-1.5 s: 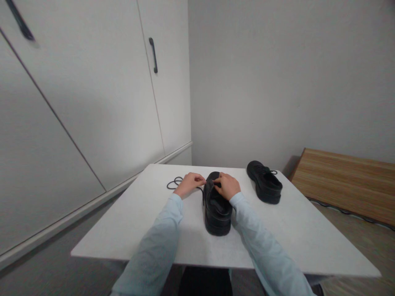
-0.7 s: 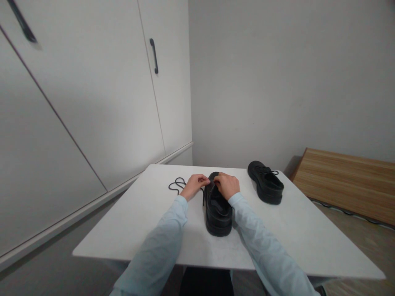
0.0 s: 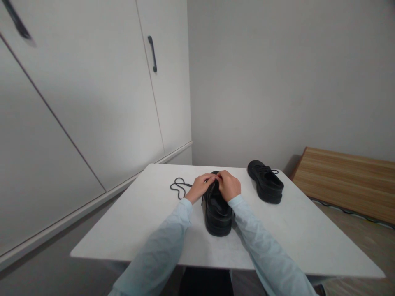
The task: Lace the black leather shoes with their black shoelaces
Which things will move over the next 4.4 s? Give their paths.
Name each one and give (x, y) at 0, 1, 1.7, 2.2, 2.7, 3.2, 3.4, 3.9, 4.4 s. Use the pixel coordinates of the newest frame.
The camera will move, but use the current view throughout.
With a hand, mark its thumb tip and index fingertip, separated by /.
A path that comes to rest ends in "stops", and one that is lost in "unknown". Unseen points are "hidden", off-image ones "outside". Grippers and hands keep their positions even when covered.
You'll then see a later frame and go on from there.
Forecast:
black shoelace: (184, 186) (186, 188) (190, 186) (191, 188) (191, 188) (190, 186) (198, 193) (199, 186) (199, 185)
left hand: (215, 177)/(218, 178) (211, 168)/(213, 170) (228, 176)/(227, 176) (228, 183)/(228, 184) (229, 180)/(229, 183) (226, 177)/(226, 174) (212, 173)/(212, 173) (199, 204)/(196, 202) (196, 182)/(198, 183)
right hand: (218, 177)/(217, 178) (227, 180)/(228, 178) (232, 183)/(232, 179) (232, 183)/(231, 180) (229, 181)/(229, 185) (231, 180)/(233, 185) (233, 178)/(234, 182) (236, 169)/(238, 175) (239, 165)/(239, 172)

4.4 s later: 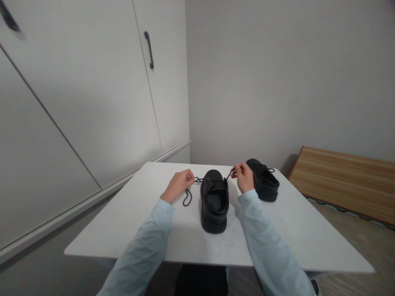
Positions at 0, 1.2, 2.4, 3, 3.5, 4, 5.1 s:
black shoelace: (195, 183) (201, 184) (209, 178) (210, 177) (205, 177) (210, 165) (218, 133)
left hand: (192, 180)/(194, 180) (207, 171)/(206, 172) (216, 179)/(215, 178) (215, 177)/(213, 177) (214, 158)/(212, 158) (220, 138)/(216, 139) (228, 83)/(223, 85)
right hand: (235, 163)/(235, 170) (220, 169)/(220, 177) (216, 171)/(215, 176) (212, 189)/(211, 172) (217, 186)/(214, 171) stops

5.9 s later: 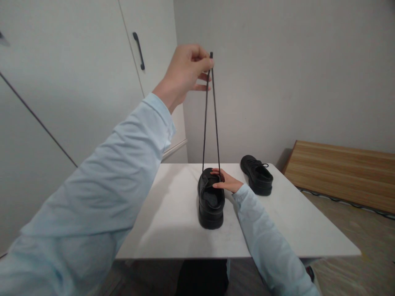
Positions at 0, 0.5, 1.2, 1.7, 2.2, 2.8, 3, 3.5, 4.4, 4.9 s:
black shoelace: (211, 122) (212, 131) (202, 162) (197, 174) (195, 184) (194, 187) (194, 187) (195, 186) (196, 183) (199, 178)
left hand: (214, 64)/(209, 67) (213, 81)/(213, 86) (188, 101)/(185, 103) (182, 137)/(181, 137) (200, 169)/(199, 170) (200, 180)/(202, 180) (201, 180)/(202, 180) (204, 178)/(204, 180) (190, 176)/(190, 174) (192, 170)/(193, 167)
right hand: (213, 187)/(212, 171) (214, 186)/(211, 171) (213, 186)/(211, 170) (214, 187)/(212, 165) (213, 174)/(211, 175) (212, 174)/(208, 179) (212, 177)/(207, 178) (210, 182)/(206, 181) (210, 181)/(209, 182) (215, 173)/(214, 176)

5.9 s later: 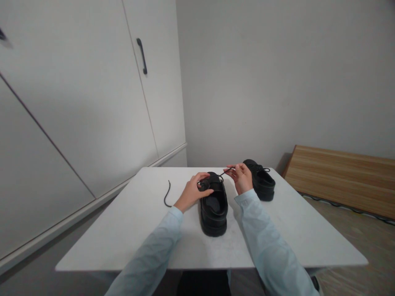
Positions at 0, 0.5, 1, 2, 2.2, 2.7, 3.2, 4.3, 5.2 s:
black shoelace: (214, 180) (217, 180) (219, 180) (219, 183) (218, 183) (217, 183) (216, 183) (211, 184) (202, 184)
left hand: (213, 191)/(210, 176) (213, 192)/(211, 178) (211, 192)/(215, 179) (214, 188)/(219, 187) (214, 188)/(219, 188) (214, 188)/(219, 188) (215, 185)/(219, 182) (213, 176)/(213, 177) (190, 163)/(190, 165)
right hand: (237, 163)/(237, 168) (249, 159)/(248, 164) (261, 157)/(258, 160) (225, 175)/(224, 175) (223, 179)/(222, 177) (221, 180)/(221, 178) (219, 181)/(218, 180) (217, 190)/(216, 172) (218, 195)/(213, 175)

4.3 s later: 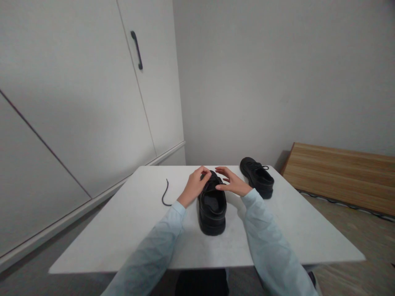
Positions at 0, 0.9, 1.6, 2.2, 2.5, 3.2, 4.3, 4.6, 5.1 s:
black shoelace: (209, 182) (200, 182) (198, 185) (197, 188) (197, 189) (199, 185) (207, 184) stops
left hand: (211, 174)/(211, 175) (187, 161)/(187, 163) (196, 171)/(197, 172) (205, 185)/(202, 184) (206, 186)/(204, 187) (208, 189)/(207, 179) (209, 193)/(210, 178) stops
right hand: (215, 188)/(214, 170) (216, 193)/(211, 173) (216, 194)/(212, 173) (211, 186)/(211, 185) (209, 187)/(209, 187) (207, 189)/(207, 191) (227, 166)/(230, 174) (229, 165)/(228, 171) (225, 171)/(226, 178)

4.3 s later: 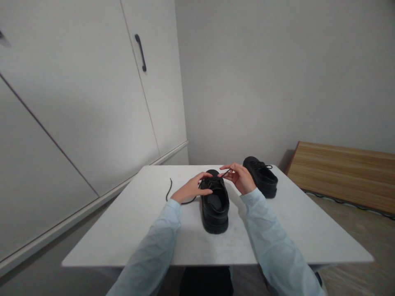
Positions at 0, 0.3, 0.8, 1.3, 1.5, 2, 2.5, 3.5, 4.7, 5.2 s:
black shoelace: (210, 183) (211, 183) (212, 185) (206, 187) (202, 188) (201, 188) (201, 188) (219, 176) (226, 185) (226, 185)
left hand: (212, 192)/(213, 178) (212, 192)/(213, 178) (212, 193)/(212, 178) (183, 172)/(182, 171) (177, 180)/(170, 176) (167, 183)/(168, 183) (195, 171)/(196, 170) (213, 179)/(214, 178) (214, 181)/(216, 182) (214, 182)/(217, 181)
right hand: (230, 166)/(233, 173) (232, 164)/(231, 170) (229, 171)/(229, 178) (231, 182)/(234, 185) (229, 179)/(234, 183) (225, 176)/(227, 178) (224, 177)/(223, 178) (235, 161)/(234, 162) (229, 177)/(227, 179) (225, 181)/(223, 181)

